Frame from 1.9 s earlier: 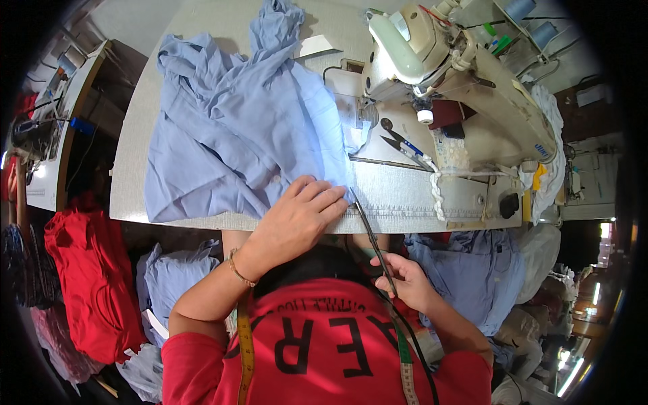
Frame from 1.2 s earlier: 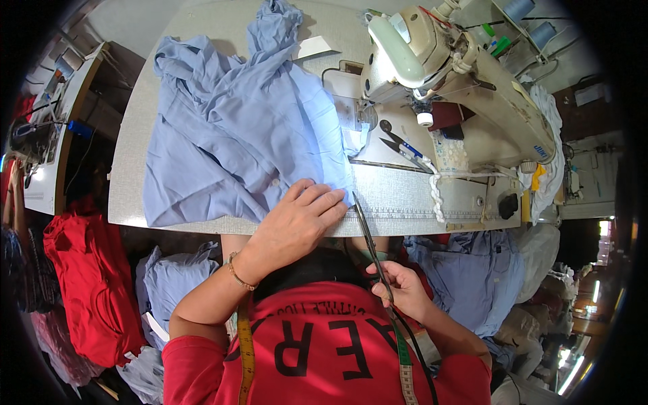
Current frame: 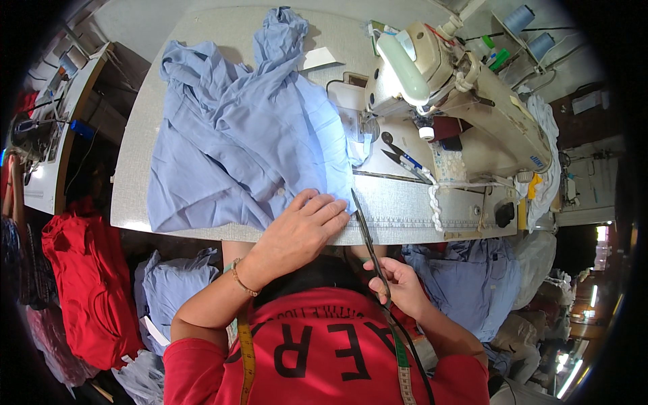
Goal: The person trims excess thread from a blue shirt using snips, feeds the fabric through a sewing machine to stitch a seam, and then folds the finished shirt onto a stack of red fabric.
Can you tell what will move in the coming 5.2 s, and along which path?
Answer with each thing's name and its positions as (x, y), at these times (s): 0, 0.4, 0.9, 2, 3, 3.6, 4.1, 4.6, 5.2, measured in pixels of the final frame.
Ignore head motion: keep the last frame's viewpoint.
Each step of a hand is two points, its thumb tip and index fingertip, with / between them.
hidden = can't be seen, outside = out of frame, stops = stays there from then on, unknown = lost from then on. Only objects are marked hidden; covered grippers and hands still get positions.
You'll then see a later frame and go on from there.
light blue button shirt: (253, 145) (252, 144) hidden (254, 144) (254, 143) (258, 135) (254, 131) (257, 132) (258, 122)
large black scissors: (372, 249) (370, 243) (366, 244) (360, 238) (361, 232) (462, 171) stops
right hand: (365, 282)/(363, 268) (363, 271)/(360, 258) (357, 273)/(355, 261) (351, 261)/(347, 254) (360, 253)/(349, 249) (453, 202)/(466, 181) (360, 168)/(359, 142) (362, 195)/(364, 175) (352, 189)/(355, 173)

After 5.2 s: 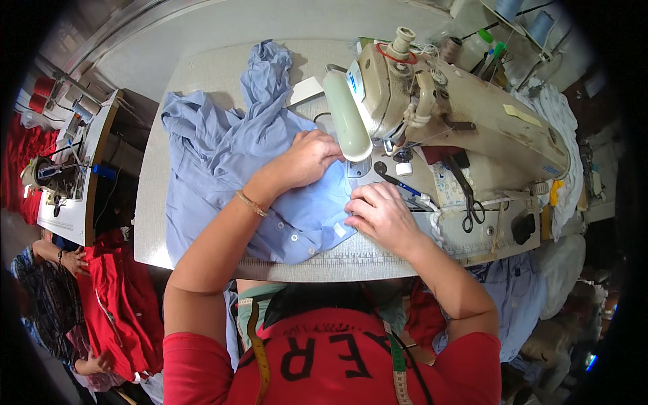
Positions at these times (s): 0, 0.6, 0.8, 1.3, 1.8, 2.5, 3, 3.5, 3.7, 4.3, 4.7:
left hand: (337, 161)/(341, 159) (335, 156)/(346, 146) (331, 158)/(344, 142) (339, 180)/(351, 175) (339, 175)/(344, 166) (343, 146)/(348, 130) (340, 196)/(347, 179) (336, 175)/(337, 166) (334, 171)/(339, 159) stops
right hand: (349, 223)/(351, 207) (351, 223)/(352, 202) (352, 211)/(358, 192) (356, 191)/(361, 187) (352, 203)/(357, 187) (346, 207)/(352, 187) (347, 207)/(351, 186) (348, 205)/(352, 185) (348, 203)/(352, 183) (349, 199)/(352, 180) (350, 197)/(352, 179)

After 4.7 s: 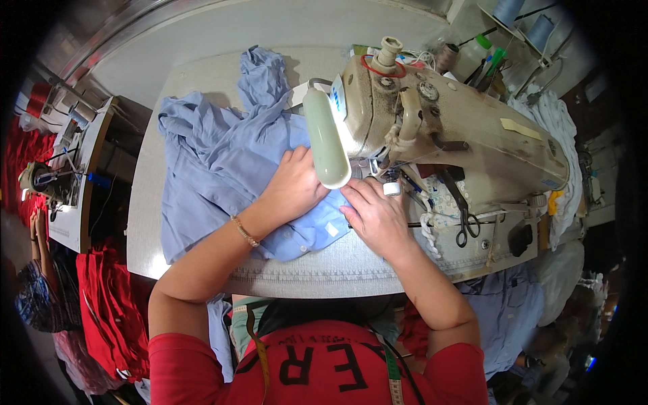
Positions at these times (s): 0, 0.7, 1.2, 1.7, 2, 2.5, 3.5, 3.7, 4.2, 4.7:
left hand: (331, 185)/(333, 168) (335, 217)/(336, 187) (335, 217)/(335, 187) (331, 242)/(338, 218) (331, 238)/(332, 231) (323, 225)/(332, 221) (343, 232)/(343, 224) (343, 231)/(344, 224) (341, 237)/(348, 228) (335, 247)/(352, 236)
right hand: (343, 209)/(345, 190) (347, 206)/(346, 189) (348, 205)/(346, 187) (365, 210)/(360, 196) (365, 219)/(367, 207) (370, 222)/(367, 195) (360, 228)/(359, 201) (358, 231)/(357, 204) (357, 235)/(359, 205) (358, 233)/(364, 203)

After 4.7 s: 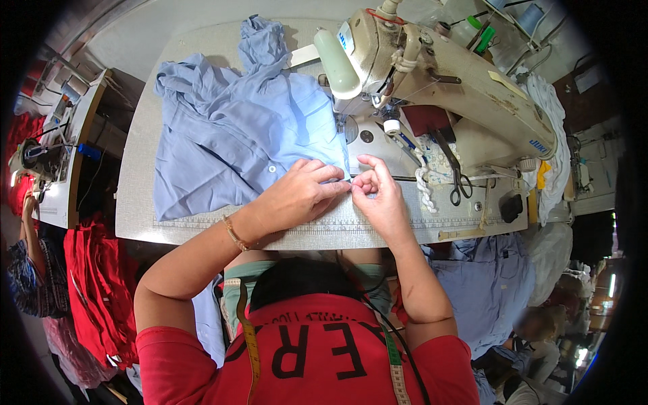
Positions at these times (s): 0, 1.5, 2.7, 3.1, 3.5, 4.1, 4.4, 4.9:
right hand: (354, 188)/(359, 159) (358, 197)/(347, 186) (359, 209)/(349, 200) (359, 209)/(350, 200) (361, 209)/(352, 200) (361, 209)/(353, 199) (362, 205)/(355, 196) (350, 183)/(353, 178)

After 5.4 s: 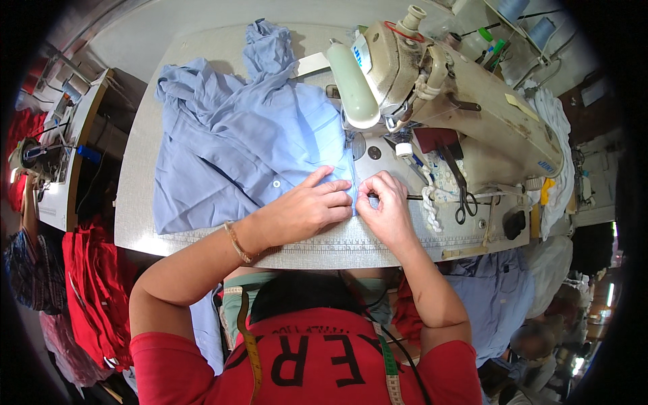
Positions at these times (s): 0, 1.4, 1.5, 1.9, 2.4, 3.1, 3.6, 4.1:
right hand: (361, 198)/(365, 194) (358, 212)/(359, 208) (357, 213)/(358, 208) (354, 213)/(359, 207) (353, 215)/(360, 204) (354, 214)/(361, 204) (359, 219)/(355, 209) (364, 224)/(355, 210)

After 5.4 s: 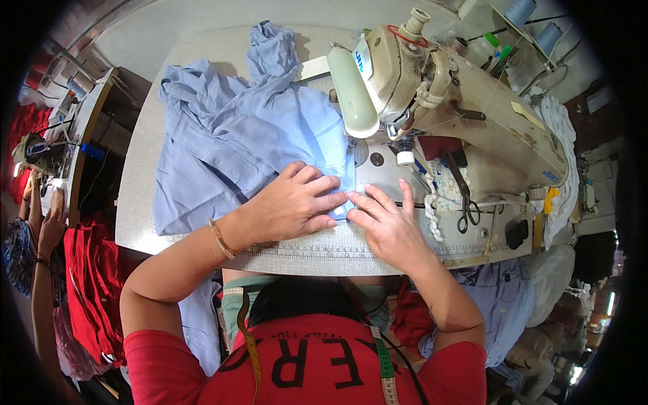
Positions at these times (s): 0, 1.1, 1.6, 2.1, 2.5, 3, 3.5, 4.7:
left hand: (333, 225)/(342, 197) (340, 219)/(344, 189) (336, 212)/(345, 180) (335, 203)/(345, 172) (337, 198)/(343, 169) (333, 225)/(343, 197) (333, 226)/(343, 197) (334, 221)/(342, 189)
right hand: (365, 226)/(353, 213) (360, 222)/(348, 212) (358, 215)/(347, 203) (361, 206)/(349, 197) (363, 208)/(350, 193) (368, 206)/(355, 195) (368, 207)/(356, 195) (366, 215)/(354, 203)

